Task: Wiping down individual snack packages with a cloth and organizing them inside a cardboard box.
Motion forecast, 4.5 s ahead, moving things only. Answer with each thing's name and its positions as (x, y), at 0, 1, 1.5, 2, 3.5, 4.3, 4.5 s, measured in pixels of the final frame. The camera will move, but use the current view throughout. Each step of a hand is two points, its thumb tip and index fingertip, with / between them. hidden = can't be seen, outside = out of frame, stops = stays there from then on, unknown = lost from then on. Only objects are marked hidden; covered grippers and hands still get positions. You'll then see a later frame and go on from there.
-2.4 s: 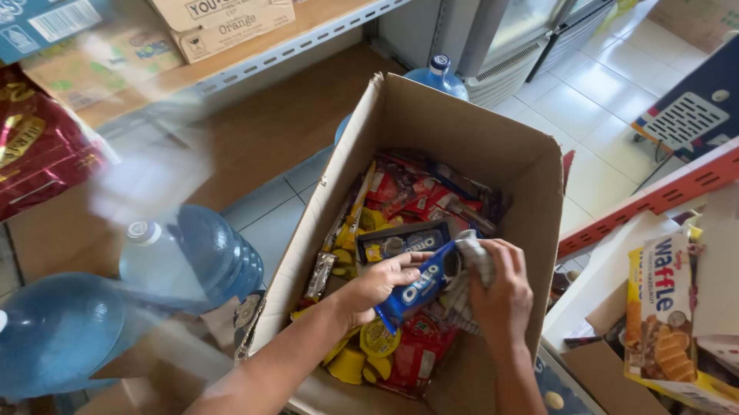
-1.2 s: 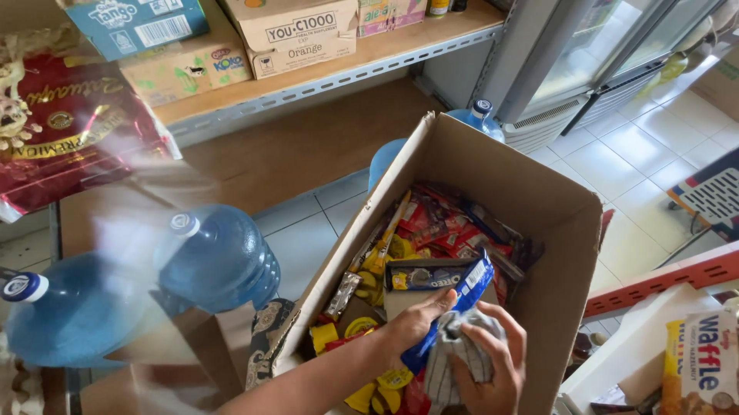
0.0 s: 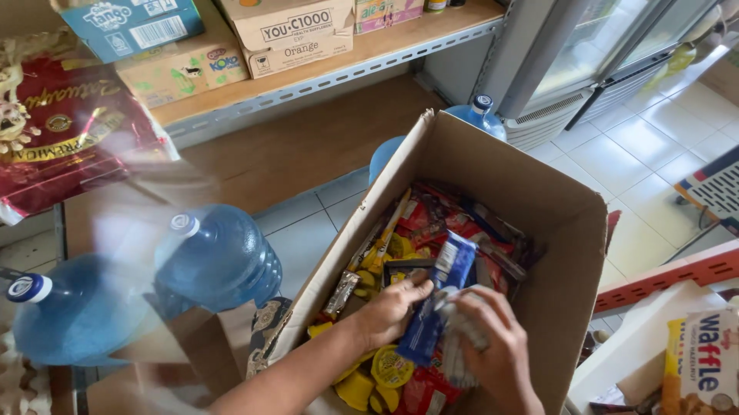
checkered cloth: (462, 334) (467, 342) (490, 353) (525, 350) (504, 339) (462, 309) (468, 324)
blue Oreo pack: (439, 300) (438, 323) (457, 289) (455, 301) (431, 308) stops
left hand: (430, 284)/(444, 279) (434, 286)/(453, 317) (446, 295)/(446, 280) (425, 302)/(449, 284) (465, 232)/(469, 223) (407, 243)/(415, 249) (418, 254)/(428, 262)
right hand: (466, 322)/(468, 292) (474, 325)/(478, 298) (479, 344)/(484, 315) (530, 323)/(553, 312) (504, 330)/(525, 317) (467, 285)/(477, 264) (472, 300)/(484, 282)

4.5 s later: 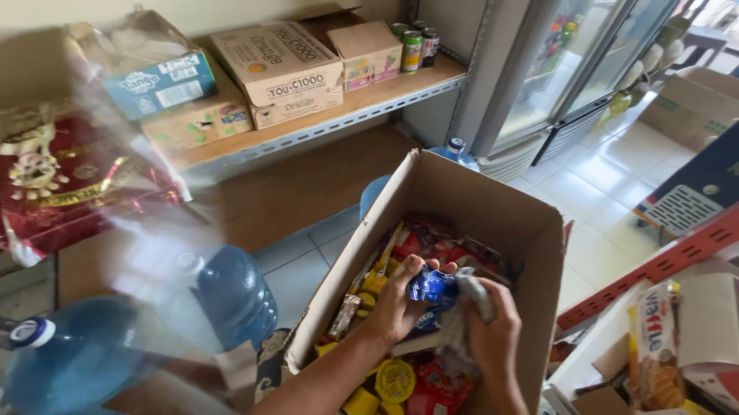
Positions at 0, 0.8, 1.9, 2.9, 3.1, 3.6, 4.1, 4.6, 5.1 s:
checkered cloth: (464, 320) (495, 333) (498, 337) (475, 350) (492, 351) (463, 355) (493, 353) (454, 365) (438, 373)
blue Oreo pack: (433, 287) (455, 267) (473, 318) (472, 315) (470, 326) (426, 306) (458, 351) (448, 346) (425, 342)
left hand: (417, 257)/(426, 264) (368, 254)/(406, 259) (453, 331)/(473, 314) (448, 327)/(467, 309) (451, 340)/(472, 320) (409, 296)/(419, 279) (453, 333)/(463, 359) (447, 337)/(458, 329) (415, 310)/(423, 311)
right hand: (465, 299)/(474, 282) (496, 312)/(507, 299) (502, 320)/(520, 305) (474, 337)/(492, 318) (497, 334)/(516, 320) (460, 342)/(475, 322) (493, 337)/(513, 324) (456, 359)/(462, 332) (437, 380)/(434, 347)

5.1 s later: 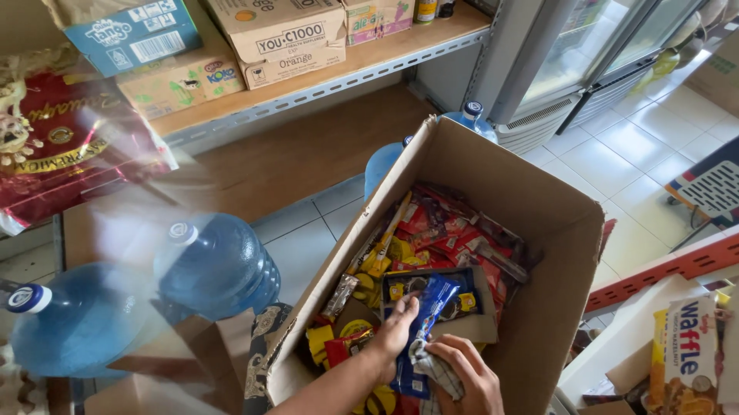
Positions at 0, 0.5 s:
checkered cloth: (435, 371) (484, 360)
blue Oreo pack: (424, 332) (448, 344)
left hand: (413, 299)/(423, 298) (449, 323)/(462, 348)
right hand: (434, 378)/(432, 344) (489, 338)/(507, 322)

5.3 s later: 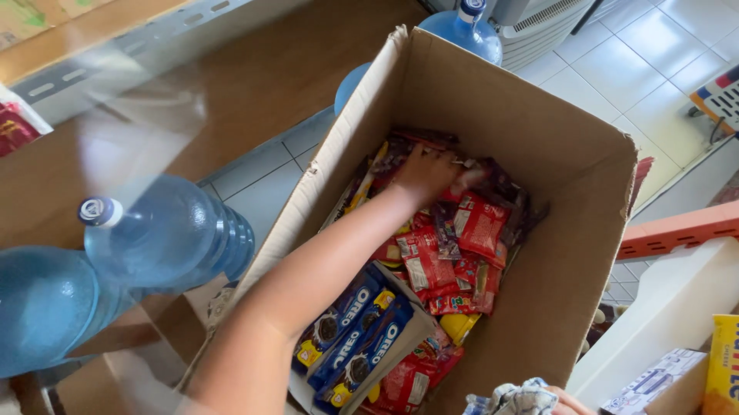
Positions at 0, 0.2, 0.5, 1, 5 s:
checkered cloth: hidden hidden (523, 398) (555, 369) outside
blue Oreo pack: (356, 340) (356, 340) (356, 331) (409, 262) hidden
blue Oreo pack: (367, 360) (367, 360) (373, 345) (426, 276) hidden
small Oreo display box: (360, 342) (360, 342) (362, 330) (418, 267) hidden
left hand: (448, 176)/(453, 169) (423, 207)/(427, 193) (379, 283)/(364, 264) (399, 227)/(385, 235) (418, 353)/(431, 325)

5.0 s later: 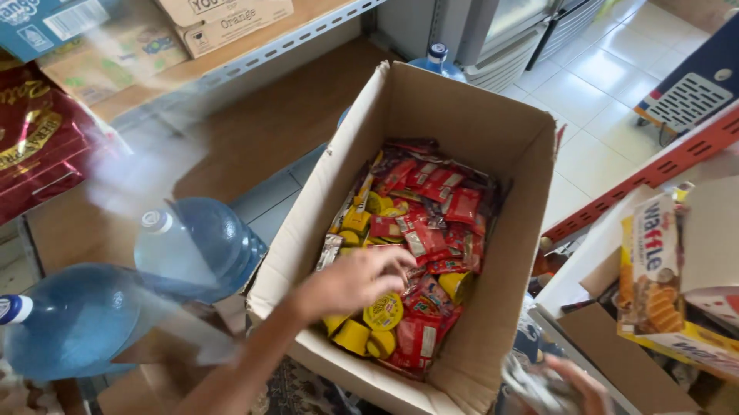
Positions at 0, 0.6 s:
checkered cloth: (531, 386) (486, 392)
left hand: (405, 284)/(415, 270) (397, 257)/(395, 252)
right hand: (510, 375)/(548, 346) (459, 398)/(511, 371)

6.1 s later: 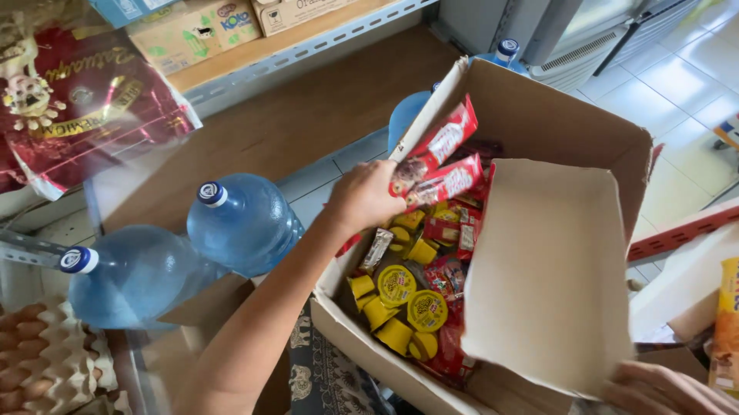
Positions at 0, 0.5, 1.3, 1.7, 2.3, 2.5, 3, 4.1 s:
checkered cloth: hidden (569, 344) (503, 231) (546, 231) (546, 221) (464, 282) (443, 283) (496, 250)
long red snack pack: (430, 150) (462, 182) (477, 233) (478, 281) (482, 255) (466, 214) (465, 209) (456, 261)
long red snack pack: (425, 194) (486, 214) (466, 201) stops
left hand: (403, 203)/(393, 185) (461, 232)/(447, 211) (475, 226)/(486, 209) (497, 275)/(509, 251) (475, 239)/(491, 217) (457, 226)/(465, 194) (431, 206)/(461, 197) (463, 238)/(481, 222)

